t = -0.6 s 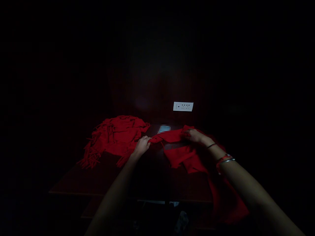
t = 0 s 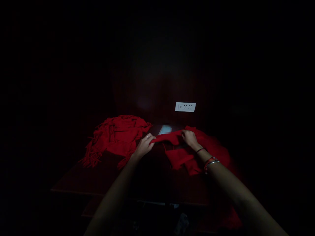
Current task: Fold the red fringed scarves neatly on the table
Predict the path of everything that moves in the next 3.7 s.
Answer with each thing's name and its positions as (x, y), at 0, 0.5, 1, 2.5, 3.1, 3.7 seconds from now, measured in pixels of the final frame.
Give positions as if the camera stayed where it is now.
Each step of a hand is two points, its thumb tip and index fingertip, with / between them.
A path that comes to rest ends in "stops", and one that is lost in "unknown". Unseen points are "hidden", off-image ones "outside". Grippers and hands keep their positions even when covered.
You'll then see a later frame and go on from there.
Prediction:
red fringed scarf: (182, 147) (179, 148) (183, 153) (184, 146) (180, 153) (172, 151)
left hand: (153, 142)/(157, 141) (149, 139)/(150, 138) (146, 138)/(146, 130) (134, 133)/(136, 131) (152, 124)/(152, 126) (152, 135)/(153, 135)
right hand: (180, 135)/(179, 135) (180, 137)/(177, 135) (190, 139)/(187, 134) (205, 143)/(196, 138) (191, 140)/(185, 130) (171, 133)/(170, 136)

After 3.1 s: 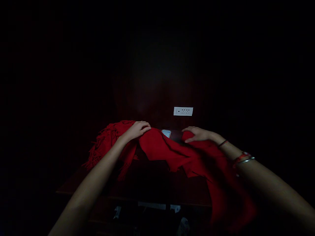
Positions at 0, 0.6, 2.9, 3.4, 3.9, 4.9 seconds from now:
red fringed scarf: (177, 154) (170, 152) (176, 143) (175, 161) (176, 159) (198, 143)
left hand: (151, 128)/(151, 130) (151, 138)/(152, 138) (134, 114)/(135, 110) (169, 149)/(166, 139) (165, 139)/(167, 139) (185, 129)/(184, 123)
right hand: (188, 142)/(183, 133) (169, 135)/(168, 139) (200, 140)/(199, 140) (178, 155)/(176, 153) (173, 147)/(169, 138) (200, 100)/(198, 101)

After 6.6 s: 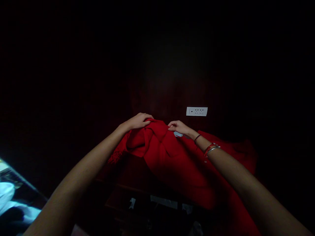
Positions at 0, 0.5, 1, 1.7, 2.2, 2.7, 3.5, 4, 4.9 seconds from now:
red fringed scarf: (182, 161) (207, 127) (181, 158) (197, 136) (188, 147) (181, 156) (173, 149) (158, 146) (180, 128)
left hand: (151, 122)/(153, 121) (123, 110)/(127, 109) (148, 135)/(147, 131) (129, 121)/(131, 118) unknown
right hand: (168, 129)/(168, 128) (231, 92)/(231, 94) (192, 133)/(190, 133) (227, 106)/(228, 108) unknown

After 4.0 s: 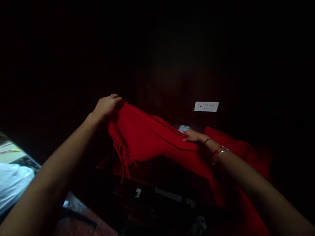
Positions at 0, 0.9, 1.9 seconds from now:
red fringed scarf: (165, 141) (189, 123) (186, 156)
left hand: (123, 104)/(122, 103) (107, 103)/(107, 102) (173, 152)/(175, 144)
right hand: (185, 140)/(184, 139) (259, 94)/(263, 97) (210, 154)/(207, 154)

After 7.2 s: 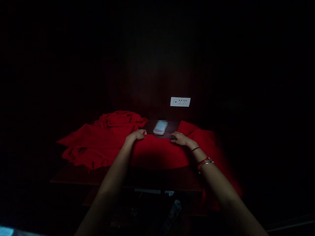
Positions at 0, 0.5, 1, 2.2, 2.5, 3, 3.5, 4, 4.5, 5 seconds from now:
red fringed scarf: (150, 151) (152, 153) (149, 152) (154, 122) (146, 140) (143, 143) (143, 143) (142, 143) (138, 141) (140, 143)
left hand: (144, 138)/(146, 137) (157, 141)/(158, 137) (151, 136)/(151, 138) (120, 106)/(120, 109) (127, 117)/(126, 117) (177, 153)/(175, 144) (174, 153)/(176, 145) (169, 143)/(173, 144) (155, 145)/(158, 147) (173, 154)/(173, 144)
right hand: (172, 141)/(169, 137) (172, 134)/(171, 135) (176, 140)/(179, 143) (217, 109)/(217, 110) (205, 130)/(205, 133) (192, 144)/(197, 136) (195, 142)/(195, 135) (202, 148)/(199, 148) (200, 156)/(196, 155) unknown

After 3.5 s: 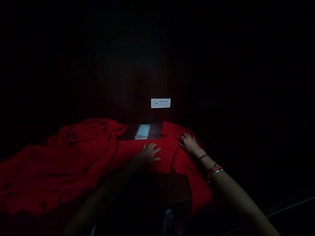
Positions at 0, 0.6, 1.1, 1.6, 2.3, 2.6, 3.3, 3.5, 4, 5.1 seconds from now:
red fringed scarf: (123, 155) (121, 155) (115, 155) (119, 156) (120, 156) (120, 155) (121, 153) (120, 153) (119, 154) (117, 156)
left hand: (160, 159)/(160, 149) (152, 149)/(157, 149) (137, 154)/(141, 155) (159, 160)/(158, 149) (159, 147)/(158, 142) (159, 147)/(158, 142) (153, 137)/(153, 137) (154, 138)/(155, 136) (154, 140)/(155, 140) (150, 139)/(151, 137)
right hand: (179, 143)/(179, 135) (187, 148)/(184, 148) (185, 157)/(181, 156) unknown

